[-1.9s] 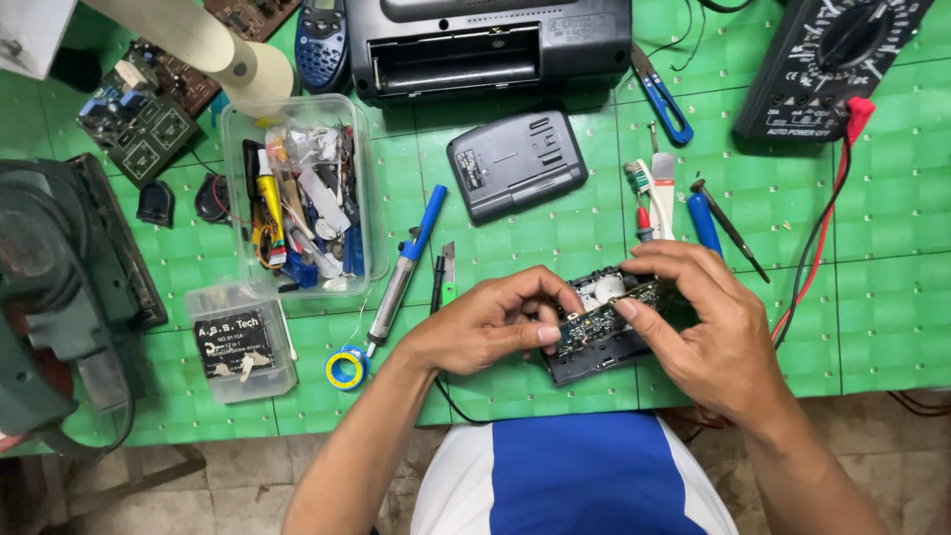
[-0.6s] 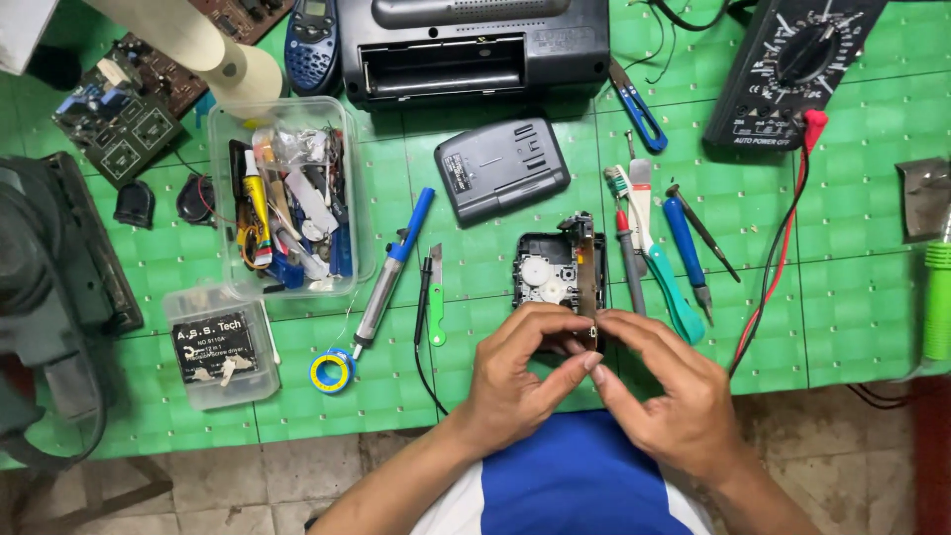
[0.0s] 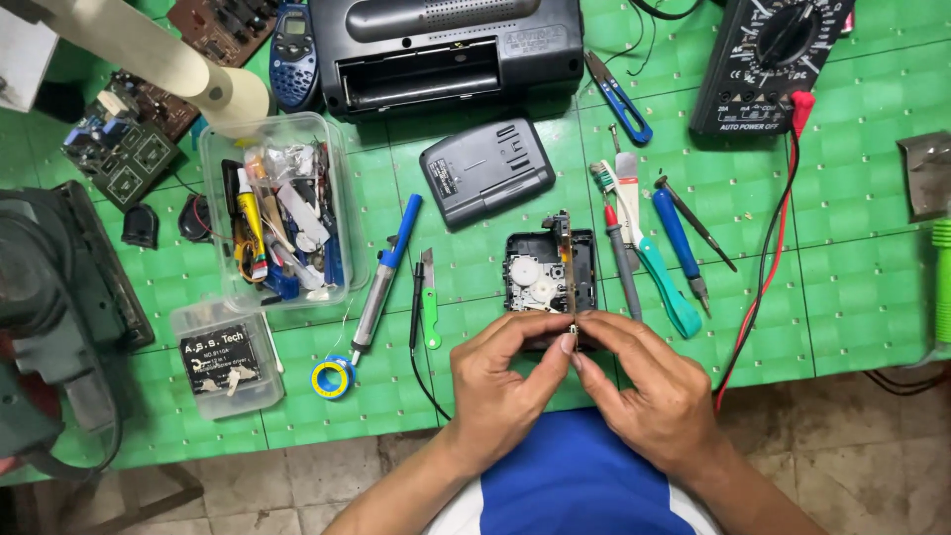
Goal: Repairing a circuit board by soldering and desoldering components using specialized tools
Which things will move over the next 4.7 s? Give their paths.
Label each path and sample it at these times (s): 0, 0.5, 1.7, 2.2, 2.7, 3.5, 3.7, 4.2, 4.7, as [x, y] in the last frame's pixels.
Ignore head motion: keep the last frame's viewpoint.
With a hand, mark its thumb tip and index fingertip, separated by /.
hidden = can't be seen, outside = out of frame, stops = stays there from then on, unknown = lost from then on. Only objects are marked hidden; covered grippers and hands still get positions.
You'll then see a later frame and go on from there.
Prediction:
green-handled soldering iron: [944, 238] [944, 238] [944, 238] [945, 242] [881, 348] [671, 406] [666, 402] [662, 397] [661, 395]
right hand: [580, 355]/[584, 323] [582, 354]/[584, 323] [677, 357]/[682, 329] [924, 265]/outside [866, 376]/[898, 358] [685, 429]/[680, 403] [681, 426]/[678, 400] [676, 418]/[673, 393] [676, 417]/[677, 392]

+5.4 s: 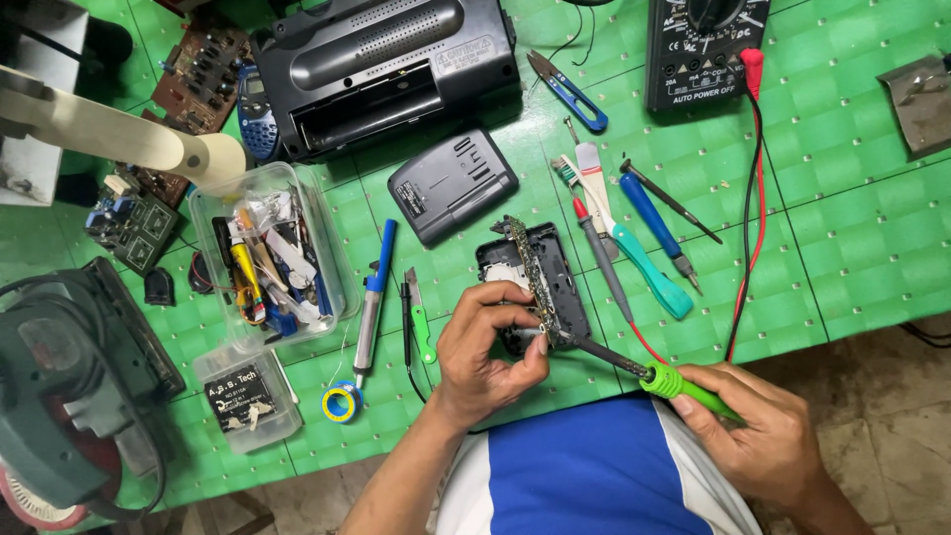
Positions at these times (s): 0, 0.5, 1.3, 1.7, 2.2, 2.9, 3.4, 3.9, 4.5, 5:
green-handled soldering iron: [661, 380] [667, 401] stops
right hand: [679, 399]/[678, 374] [688, 419]/[687, 389] [690, 429]/[687, 401] [687, 429]/[684, 401] [682, 430]/[682, 401] [687, 427]/[686, 395] stops

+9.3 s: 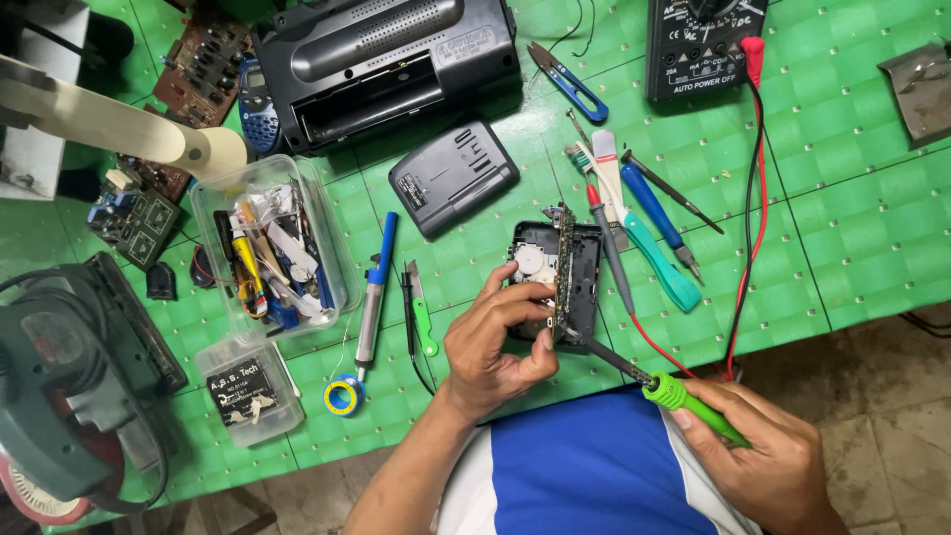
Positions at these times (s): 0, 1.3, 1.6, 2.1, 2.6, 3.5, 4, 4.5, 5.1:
green-handled soldering iron: [663, 391] [634, 338] [618, 330] [611, 328] [605, 322] [607, 316] [605, 315] [689, 365] [664, 390]
left hand: [549, 323]/[544, 313] [560, 334]/[561, 322] [567, 338]/[563, 321] [571, 338]/[569, 324] [568, 333]/[563, 321] stops
right hand: [678, 410]/[682, 385] [640, 372]/[627, 336] [622, 361]/[601, 315] [619, 359]/[596, 320] [616, 354]/[592, 324] [615, 345]/[591, 316] [612, 342]/[588, 324] [701, 390]/[691, 350] [676, 409]/[669, 374]

